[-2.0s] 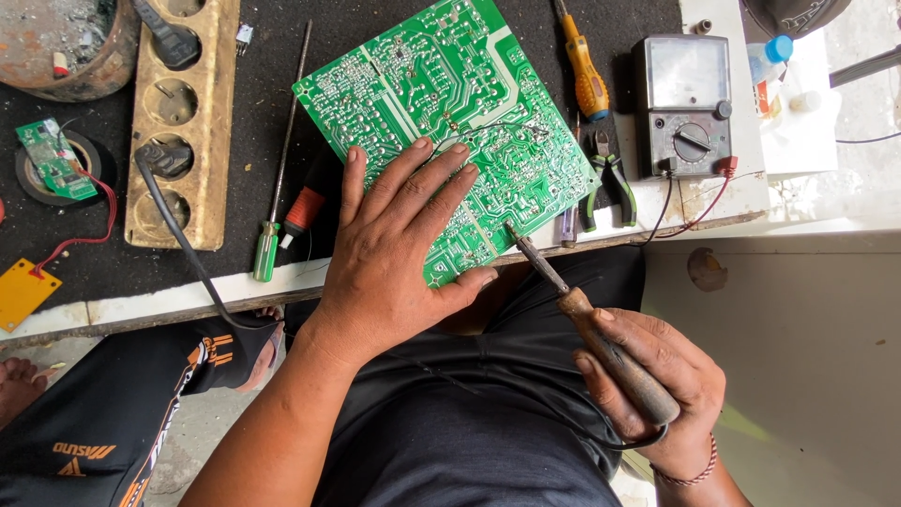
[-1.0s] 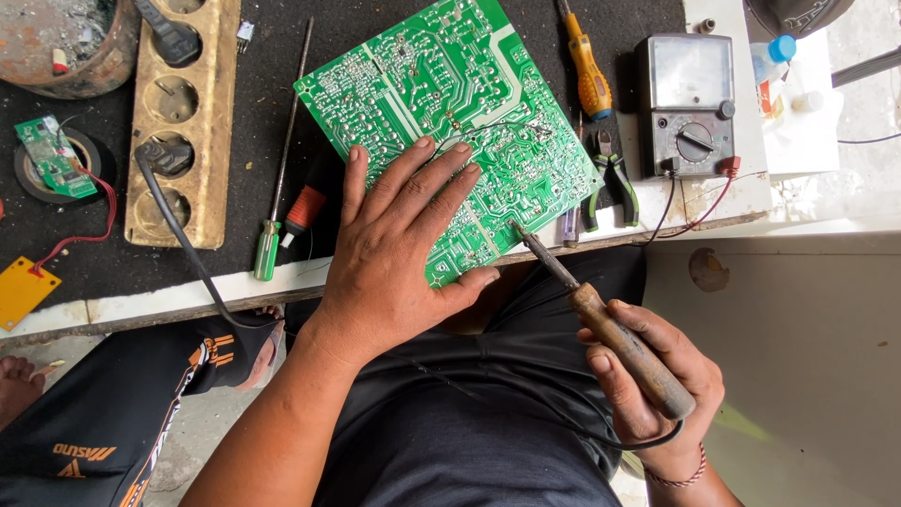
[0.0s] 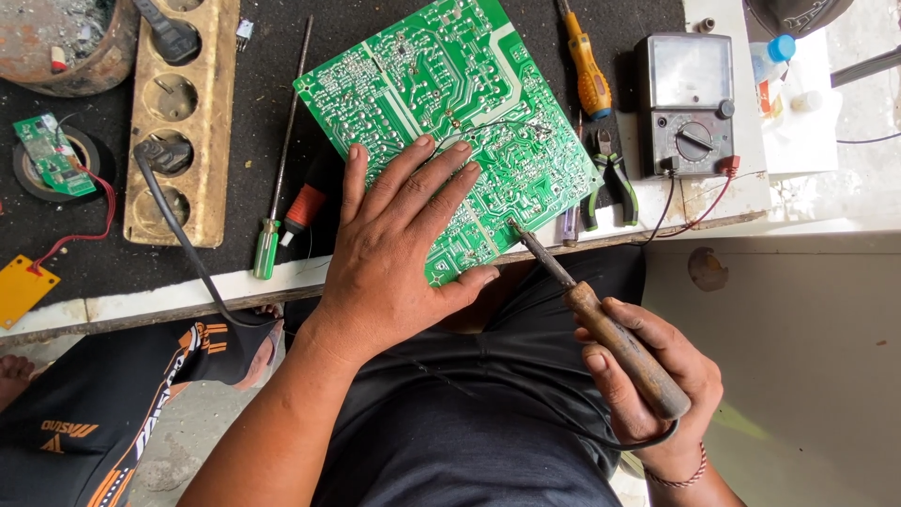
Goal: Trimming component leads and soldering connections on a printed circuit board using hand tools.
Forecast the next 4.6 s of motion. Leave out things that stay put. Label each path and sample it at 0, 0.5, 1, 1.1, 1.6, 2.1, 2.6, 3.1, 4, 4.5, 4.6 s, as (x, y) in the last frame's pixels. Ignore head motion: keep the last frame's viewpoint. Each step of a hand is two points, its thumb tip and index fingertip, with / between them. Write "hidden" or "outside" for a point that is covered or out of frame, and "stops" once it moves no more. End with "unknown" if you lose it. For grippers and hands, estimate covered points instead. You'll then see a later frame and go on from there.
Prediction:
wooden-handled soldering iron: (600, 320) (605, 317) (599, 323) (597, 325) (591, 327) (593, 327) (591, 327) (591, 329) (581, 332) stops
right hand: (590, 355)/(609, 307) (598, 349)/(619, 304) (591, 357)/(612, 306) (594, 365)/(610, 309) (585, 367)/(604, 316) (585, 364)/(606, 317) (584, 366)/(602, 316) (585, 367)/(603, 317) (570, 374)/(591, 325) stops

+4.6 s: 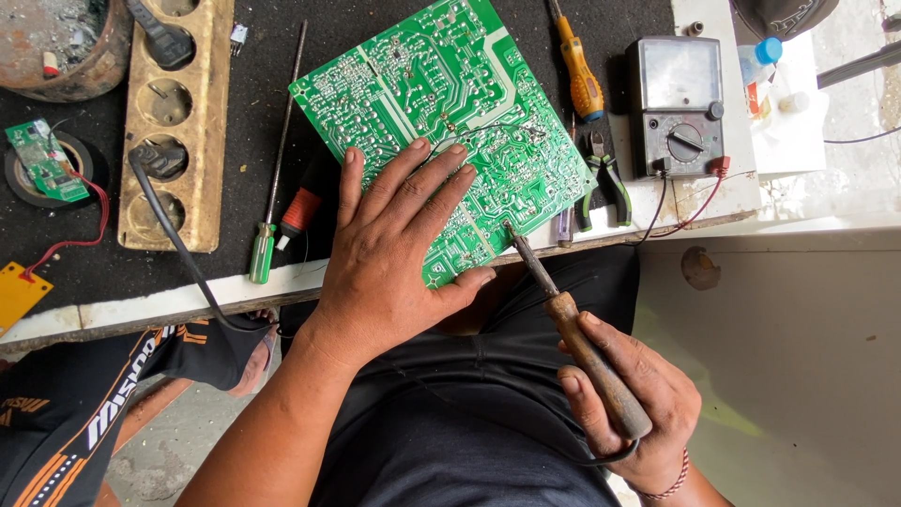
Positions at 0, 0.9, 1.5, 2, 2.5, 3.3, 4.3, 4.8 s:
red and black desoldering pump: (314, 183) (314, 183) (314, 183) (278, 169) (143, 118) (453, 88) (504, 92) (516, 86)
left hand: (490, 269)/(474, 171) (501, 281)/(470, 173) (327, 218)/(290, 177) (292, 203)/(254, 209) (228, 186)/(125, 58) (417, 36)/(510, 66) (536, 125)/(537, 115) (546, 120)/(548, 94)

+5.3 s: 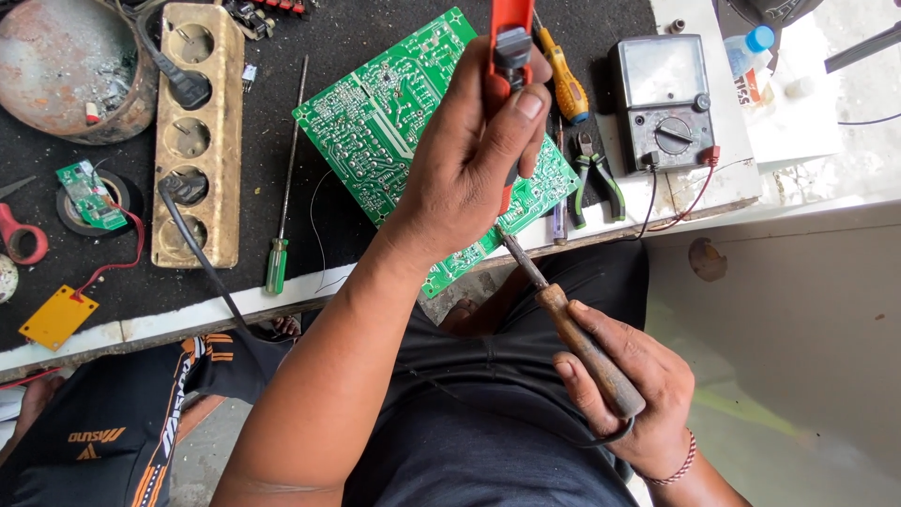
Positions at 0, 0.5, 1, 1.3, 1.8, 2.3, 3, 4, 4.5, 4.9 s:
wooden-handled soldering iron: (569, 321) (609, 316) (603, 304) (593, 297) (592, 294) (588, 302) (580, 313) stops
red and black desoldering pump: (508, 82) (420, 90) (424, 94) (430, 93) (430, 95) (433, 97) (431, 97) (481, 110) (471, 109) (363, 107)
left hand: (529, 99)/(547, 87) (401, 51)/(422, 39) (411, 50)/(425, 46) (415, 50)/(429, 45) (416, 50)/(430, 46) (418, 51)/(431, 46) (415, 49)/(431, 44) (505, 128)/(523, 101) (498, 136)/(514, 112) (218, 83)/(368, 130)
right hand: (562, 362)/(579, 316) (609, 353)/(624, 299) (618, 338)/(617, 287) (614, 326)/(606, 278) (612, 326)/(603, 276) (594, 333)/(596, 287) (580, 347)/(590, 300) (571, 358)/(585, 310) stops

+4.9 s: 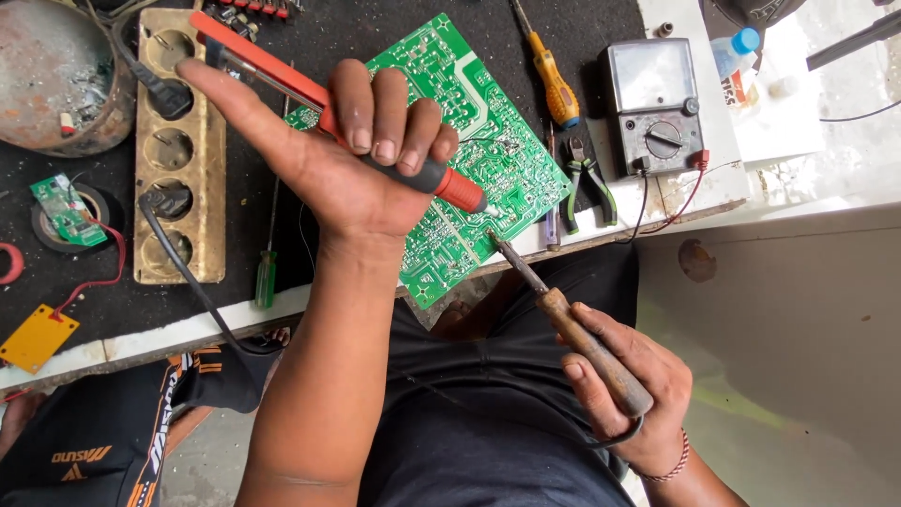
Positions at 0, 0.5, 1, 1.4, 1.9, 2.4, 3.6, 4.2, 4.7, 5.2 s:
red and black desoldering pump: (352, 124) (358, 117) (409, 109) (450, 110) (479, 120) (477, 128) (418, 122) stops
left hand: (198, 102)/(357, 147) (304, 73)/(359, 107) (417, 80)/(413, 33) (473, 114)/(483, 60) (509, 143)/(517, 82) (510, 141)/(515, 126) (405, 81)/(412, 47) (408, 80)/(413, 55) (406, 80)/(413, 51) (407, 81)/(409, 47)
right hand: (567, 364)/(581, 313) (565, 365)/(579, 315) (564, 366)/(579, 316) (564, 366)/(578, 316) (565, 365)/(577, 318) (566, 366)/(580, 318) (600, 343)/(595, 296) (589, 358)/(594, 309) (585, 356)/(590, 309) (568, 363)/(581, 321)

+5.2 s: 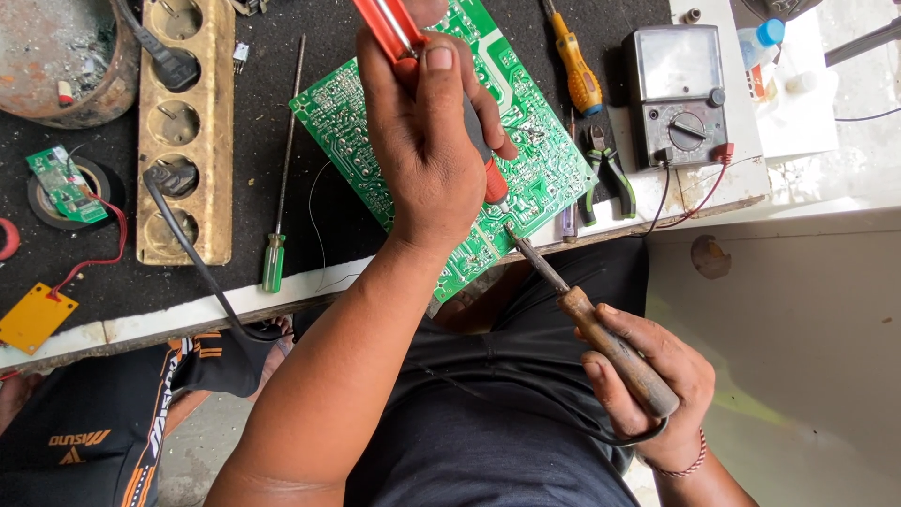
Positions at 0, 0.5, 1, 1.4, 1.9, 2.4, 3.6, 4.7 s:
wooden-handled soldering iron: (593, 323) (597, 317) (601, 307) (605, 300) stops
left hand: (441, 54)/(444, 17) (441, 51)/(445, 50) (435, 38)/(430, 7) (428, 33)/outside (426, 32)/(430, 8) (428, 33)/(428, 5) (428, 33)/(432, 11) (430, 38)/(431, 12)
right hand: (587, 358)/(601, 315) (595, 357)/(622, 324) (610, 355)/(625, 308) (612, 349)/(629, 304) stops

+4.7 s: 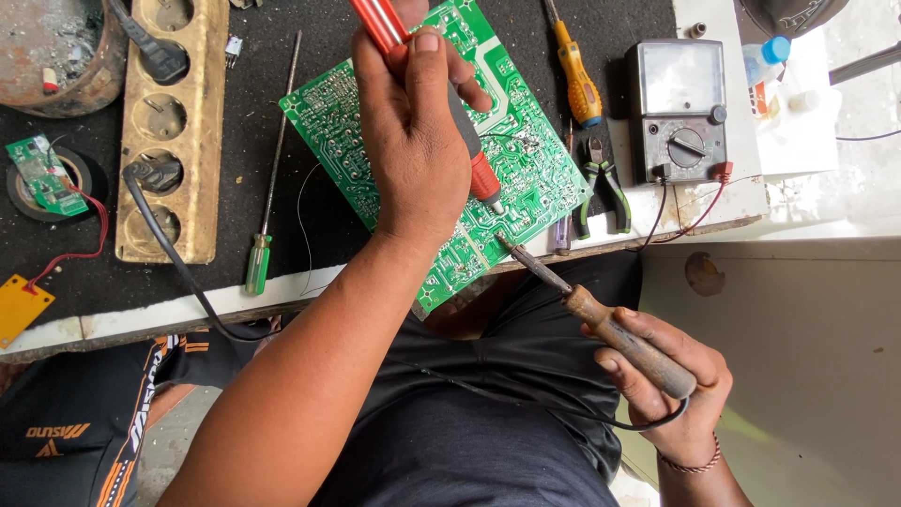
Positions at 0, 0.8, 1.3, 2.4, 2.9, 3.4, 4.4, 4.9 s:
wooden-handled soldering iron: (597, 315) (595, 322) (586, 328) (594, 325) (571, 342) stops
right hand: (604, 365)/(618, 321) (604, 368)/(620, 320) (587, 374)/(611, 326) (603, 367)/(619, 324) (567, 399)/(599, 346) (559, 401)/(585, 355) (569, 392)/(592, 342) (566, 394)/(590, 345)

